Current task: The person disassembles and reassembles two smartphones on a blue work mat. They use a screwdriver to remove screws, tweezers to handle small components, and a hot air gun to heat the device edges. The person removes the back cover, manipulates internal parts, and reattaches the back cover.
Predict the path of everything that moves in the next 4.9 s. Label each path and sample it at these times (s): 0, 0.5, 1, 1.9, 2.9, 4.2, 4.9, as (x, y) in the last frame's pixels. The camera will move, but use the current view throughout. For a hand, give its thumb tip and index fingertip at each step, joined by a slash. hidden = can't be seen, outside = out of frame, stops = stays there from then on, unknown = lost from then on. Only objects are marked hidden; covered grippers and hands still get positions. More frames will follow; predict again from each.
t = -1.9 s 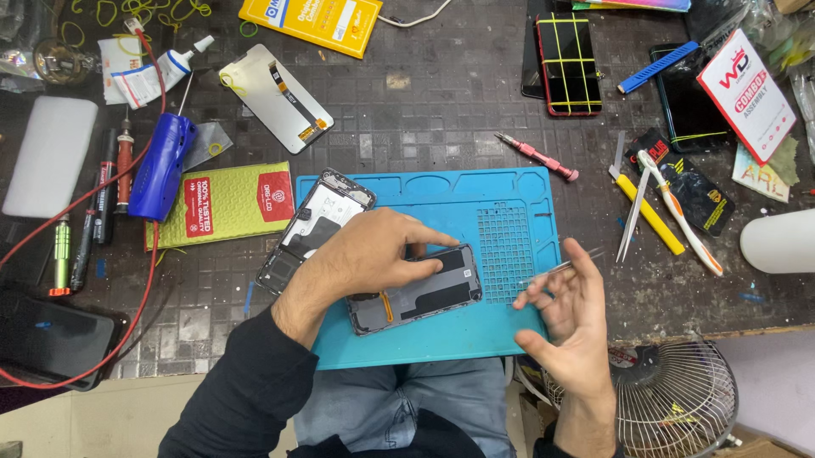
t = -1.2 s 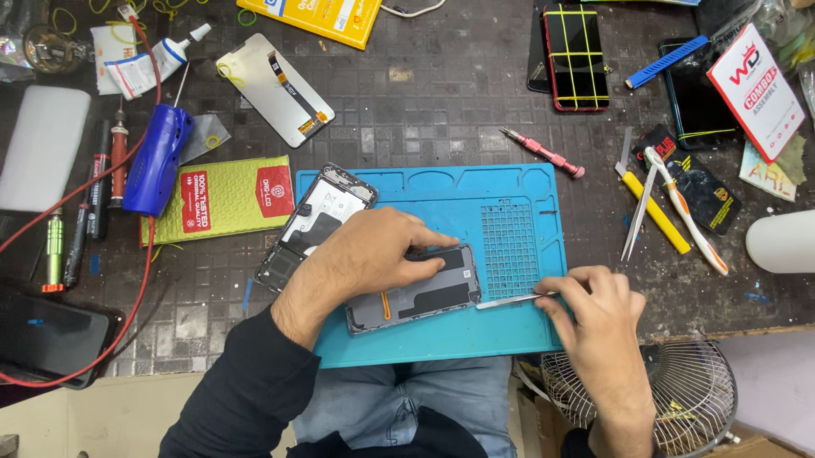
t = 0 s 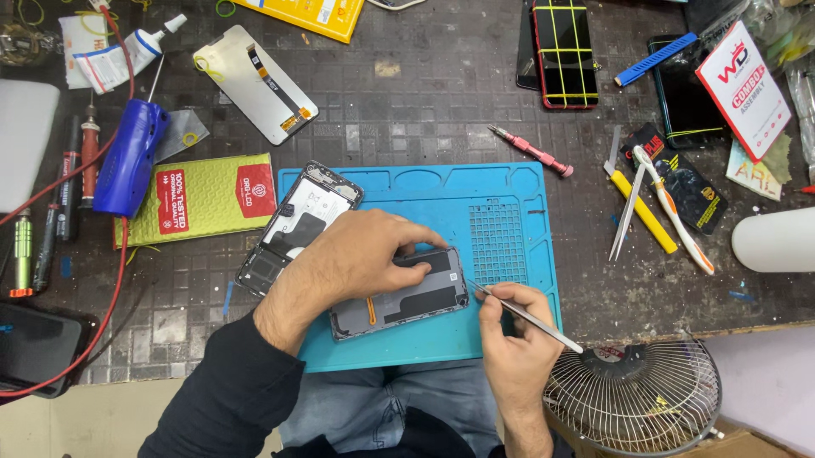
silver metal tweezers: (525, 316) (518, 319) (513, 320) (512, 327) (499, 335) (514, 325) (515, 336)
left hand: (425, 273)/(443, 248) (426, 273)/(444, 248) (423, 273)/(445, 248) (426, 272)/(444, 250) (423, 273)/(441, 251) (423, 274)/(433, 254) (458, 294)/(457, 282)
right hand: (488, 301)/(497, 290) (481, 297)/(490, 293) (477, 297)/(486, 292) (478, 301)/(487, 293) (470, 302)/(478, 294) (477, 296)/(488, 291) (478, 307)/(500, 307)

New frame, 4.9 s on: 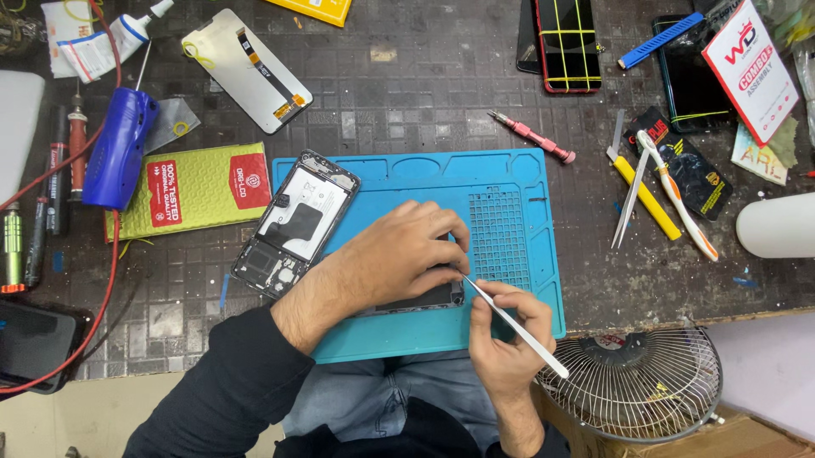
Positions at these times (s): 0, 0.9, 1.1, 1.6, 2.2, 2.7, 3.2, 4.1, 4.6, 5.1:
left hand: (458, 285)/(457, 272) (458, 277)/(469, 259) (458, 288)/(461, 279) (452, 288)/(451, 280) (453, 286)/(460, 273) (453, 289)/(453, 279) (446, 277)/(442, 267) (439, 213)/(430, 207) (446, 242)/(444, 216) (449, 271)/(453, 237)
right hand: (478, 298)/(500, 298) (492, 308)/(523, 310) (487, 309)/(519, 311) (483, 312)/(514, 314) (487, 309)/(517, 311) (482, 311)/(515, 312) (486, 312)/(516, 315) (486, 304)/(505, 300) (480, 303)/(494, 303) (470, 304)/(485, 309)

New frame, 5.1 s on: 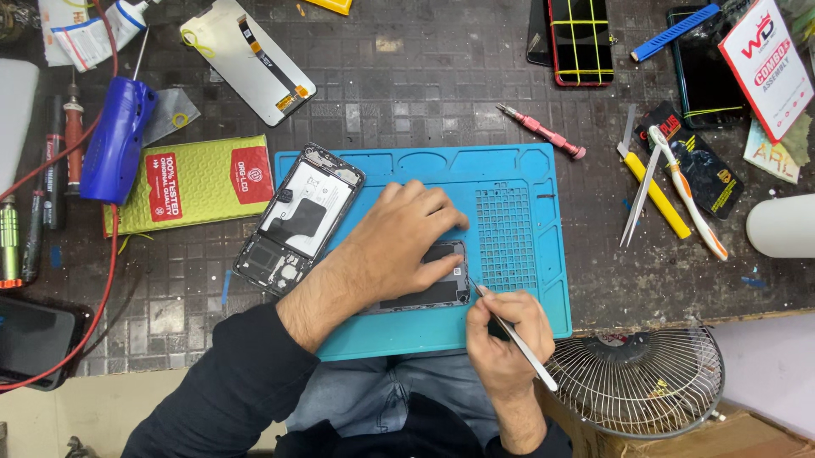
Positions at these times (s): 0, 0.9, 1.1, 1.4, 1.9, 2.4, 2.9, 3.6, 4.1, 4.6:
left hand: (456, 263)/(460, 228) (456, 267)/(455, 243) stops

